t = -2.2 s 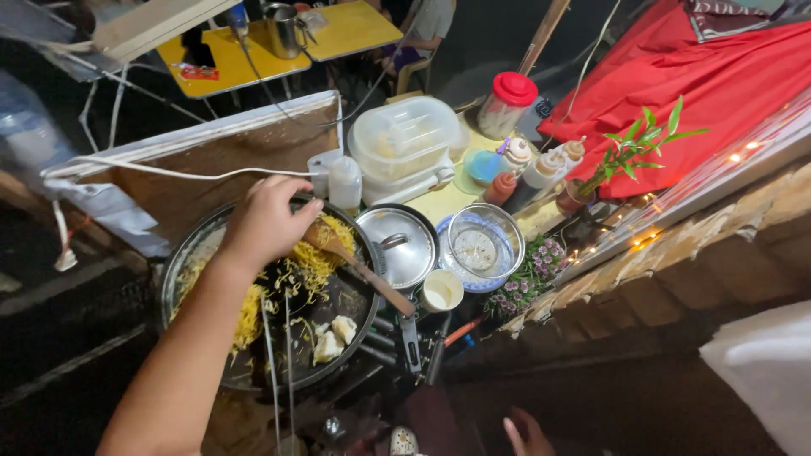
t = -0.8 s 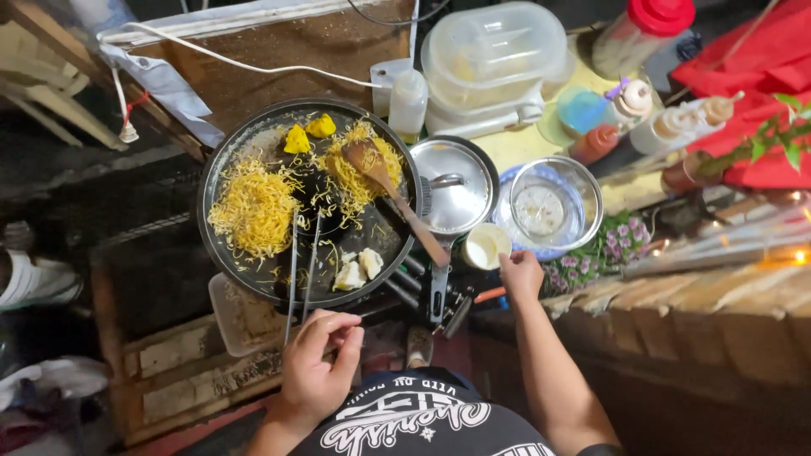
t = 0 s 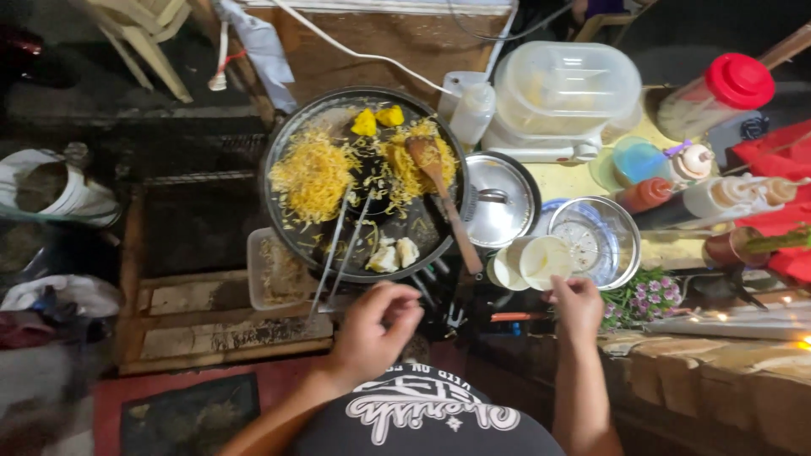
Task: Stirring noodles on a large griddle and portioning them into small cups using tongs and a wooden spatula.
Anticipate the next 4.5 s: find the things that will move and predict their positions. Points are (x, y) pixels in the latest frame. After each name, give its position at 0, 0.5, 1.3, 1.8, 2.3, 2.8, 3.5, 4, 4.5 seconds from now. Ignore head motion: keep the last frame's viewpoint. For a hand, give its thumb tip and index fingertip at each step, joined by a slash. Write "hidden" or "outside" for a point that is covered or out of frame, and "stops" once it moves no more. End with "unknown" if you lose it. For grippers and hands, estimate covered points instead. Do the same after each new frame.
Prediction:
white paper cup: (545, 262) (392, 308) (223, 292) (211, 278) (224, 271) (221, 271) (214, 271) (218, 270) (220, 274)
metal tongs: (342, 247) (342, 247) (336, 246) (356, 204) (334, 215) (348, 237) (339, 178) (347, 204) (348, 172)
pile of yellow noodles: (313, 176) (313, 176) (313, 176) (313, 176) (308, 177) (285, 177) (295, 173) (282, 170) (278, 166)
left hand: (418, 313)/(419, 298) (374, 323)/(378, 265) (178, 309)/(205, 275) (170, 294)/(188, 268) (181, 288)/(198, 267) (180, 288)/(194, 266) (173, 292)/(188, 266) (178, 290)/(191, 264) (181, 294)/(194, 268)
right hand: (556, 278)/(564, 285) (425, 310)/(441, 302) (315, 319)/(338, 273) (357, 250)/(370, 227) (356, 260)/(356, 233) (379, 283)/(363, 240) (365, 216)/(347, 186) (385, 240)/(360, 211) (382, 213)/(365, 190)

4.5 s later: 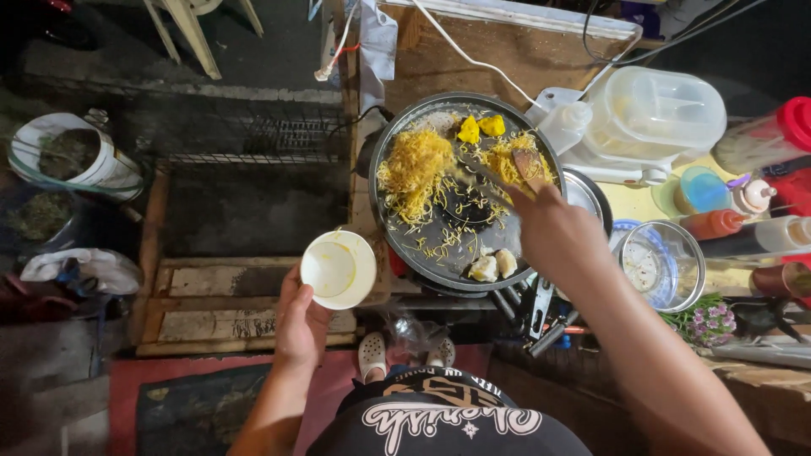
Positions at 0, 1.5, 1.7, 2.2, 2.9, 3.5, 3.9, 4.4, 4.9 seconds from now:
white paper cup: (337, 270) (338, 270) (336, 259) (363, 185) (418, 174) (377, 173) (359, 175) (347, 181) (346, 178)
metal tongs: (489, 181) (432, 198) (436, 210) (488, 218) (510, 211) (457, 247) (462, 192) (450, 210) (453, 194)
pile of yellow noodles: (417, 168) (412, 170) (413, 170) (429, 179) (440, 198) (428, 177) (422, 177) stops
left hand: (305, 288)/(307, 261) (305, 286)/(307, 263) (305, 274)/(306, 254) (360, 184)/(331, 176) (404, 163)/(389, 169) (357, 161)/(349, 168) (334, 168)/(328, 176) (320, 176)/(312, 186) (319, 175)/(313, 184)
right hand: (535, 227)/(514, 203) (464, 239)/(466, 211) (466, 251)/(469, 220) (515, 260)/(516, 231) (547, 266)/(547, 229) (482, 277)/(484, 250) (478, 236)/(483, 218) (485, 240)/(482, 215) (484, 229)/(485, 208)

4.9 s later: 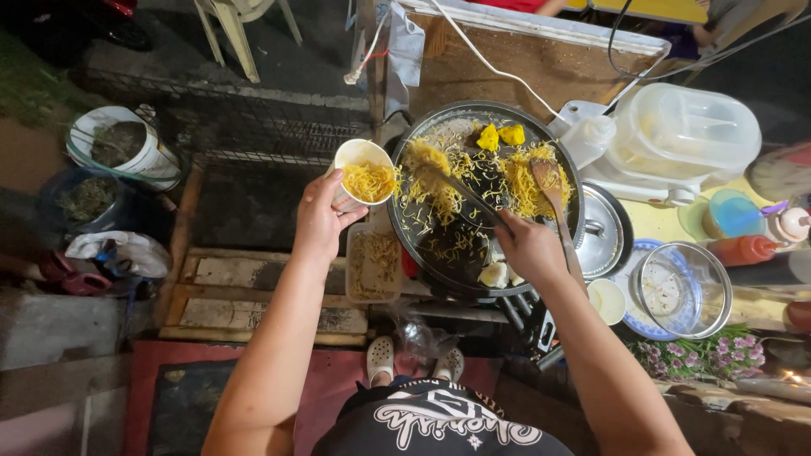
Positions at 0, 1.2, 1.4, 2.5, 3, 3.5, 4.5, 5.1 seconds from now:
white paper cup: (364, 174) (418, 155) (420, 155) (421, 163) (387, 152) (361, 169) (341, 188) (346, 193)
metal tongs: (466, 196) (525, 219) (497, 239) (514, 167) (499, 197) (470, 171) (495, 179) (489, 177)
pile of yellow noodles: (433, 177) (451, 179) (451, 179) (451, 179) (451, 179) (430, 170) (428, 176) (430, 183)
left hand: (338, 169)/(332, 178) (402, 146)/(391, 153) (418, 148)/(388, 149) (390, 152)/(401, 158) (349, 146)/(375, 153) (319, 168)/(350, 172) (299, 185)/(330, 179) (305, 190)/(336, 183)
right hand: (496, 234)/(499, 214) (551, 276)/(558, 253) (522, 285)/(531, 262) (554, 224)/(553, 209) (519, 236)/(521, 221) (495, 213)/(493, 192) (531, 182)/(544, 200) (536, 203)/(520, 193)

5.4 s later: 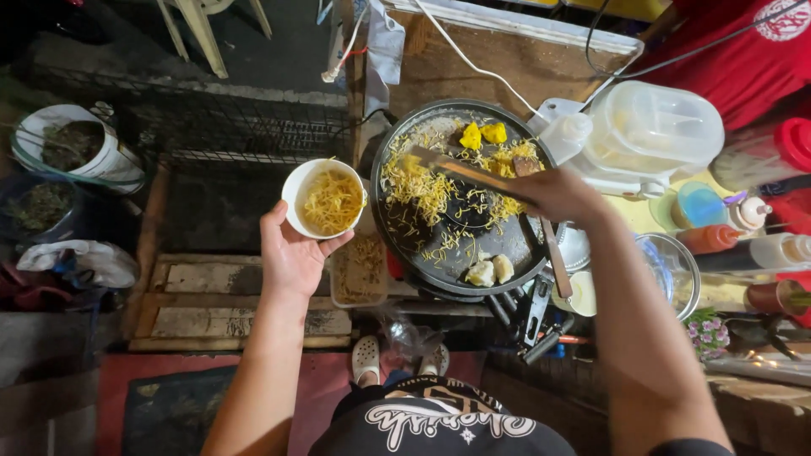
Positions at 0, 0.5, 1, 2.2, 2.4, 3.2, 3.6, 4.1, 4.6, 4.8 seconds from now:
white paper cup: (323, 199) (329, 201) (320, 213) (412, 187) (435, 182) (387, 181) (346, 218) (336, 226) (322, 229) (312, 229)
metal tongs: (466, 172) (464, 202) (429, 200) (592, 230) (624, 250) (715, 243) (611, 254) (474, 262) stops
wooden spatula: (547, 229) (547, 229) (547, 229) (547, 229) (547, 229) (547, 229) (547, 229) (610, 231) (648, 245) hidden
pile of yellow noodles: (417, 185) (414, 183) (413, 185) (447, 151) (442, 158) (425, 181) stops
left hand: (280, 200)/(310, 190) (288, 199)/(315, 191) (278, 212)/(305, 206) (377, 185)/(390, 186) (403, 177)/(413, 180) (349, 173)/(378, 174) (304, 217)/(335, 213) (294, 229)/(325, 222) (280, 232)/(310, 224) (269, 232)/(300, 224)
right hand: (506, 187)/(522, 212) (526, 238)/(521, 227) (491, 232)/(496, 225) (539, 265)/(556, 242) (538, 280)/(549, 254) (546, 302)/(557, 281) (530, 296)/(542, 275) (558, 274)/(576, 258) (577, 273)/(570, 239) (537, 299)/(516, 275)

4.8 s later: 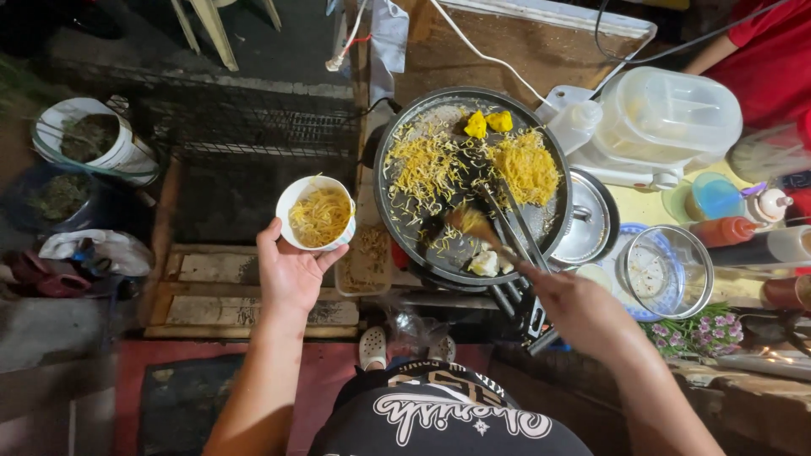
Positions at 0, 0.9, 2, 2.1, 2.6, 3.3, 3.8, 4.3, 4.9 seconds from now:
white paper cup: (316, 214) (288, 222) (303, 219) (303, 219) (304, 223) (294, 227) (290, 227) (290, 227) (294, 236)
wooden spatula: (497, 244) (439, 214) (489, 177) (473, 162) (444, 129) (448, 124) (445, 139) (448, 153) (449, 188)
left hand: (273, 216)/(304, 209) (246, 224)/(277, 211) (261, 220)/(291, 208) (262, 222)/(291, 209) (263, 227)/(291, 212) (251, 229)/(281, 213) (249, 229)/(280, 213) (250, 230)/(279, 213) (254, 238)/(281, 220)
right hand: (539, 287)/(520, 263) (499, 248)/(477, 233) (524, 201)/(520, 184) (511, 188)/(507, 172) (495, 157)/(493, 154) (506, 161)/(516, 163) (511, 169)/(518, 173) (504, 190)/(524, 190) (498, 214)/(506, 208)

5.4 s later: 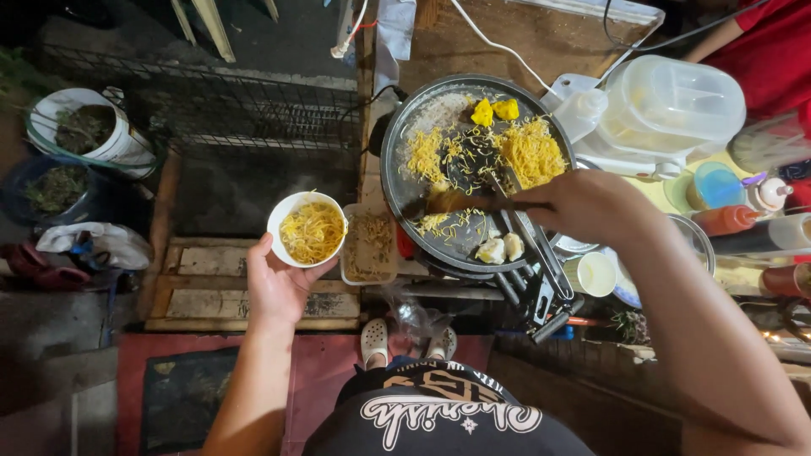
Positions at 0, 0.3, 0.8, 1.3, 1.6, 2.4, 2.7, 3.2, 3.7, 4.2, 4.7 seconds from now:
white paper cup: (307, 229) (326, 227) (336, 220) (338, 218) (336, 216) (337, 221) (372, 257) (386, 254) (386, 248) stops
wooden spatula: (488, 203) (480, 180) (465, 161) (499, 171) (499, 180) (521, 220) (536, 225) (482, 215) (480, 206) (487, 182) (468, 201)
left hand: (268, 235)/(291, 218) (287, 229)/(308, 215) (297, 224)/(320, 211) (302, 219)/(322, 206) (301, 218)/(321, 205) (302, 225)/(326, 211) (343, 253)/(359, 250) (361, 244)/(360, 246) (365, 235)/(358, 242) (363, 237)/(368, 238) (362, 237)/(370, 237)
right hand: (530, 213)/(516, 198) (521, 201)/(511, 185) (499, 192)/(494, 181) (534, 206)/(535, 201) (530, 203)/(530, 200) (581, 243)/(561, 241) (585, 231)/(580, 246) (539, 198)/(527, 198) (518, 190)/(517, 183) (534, 168)/(535, 166) (514, 179)/(511, 180)

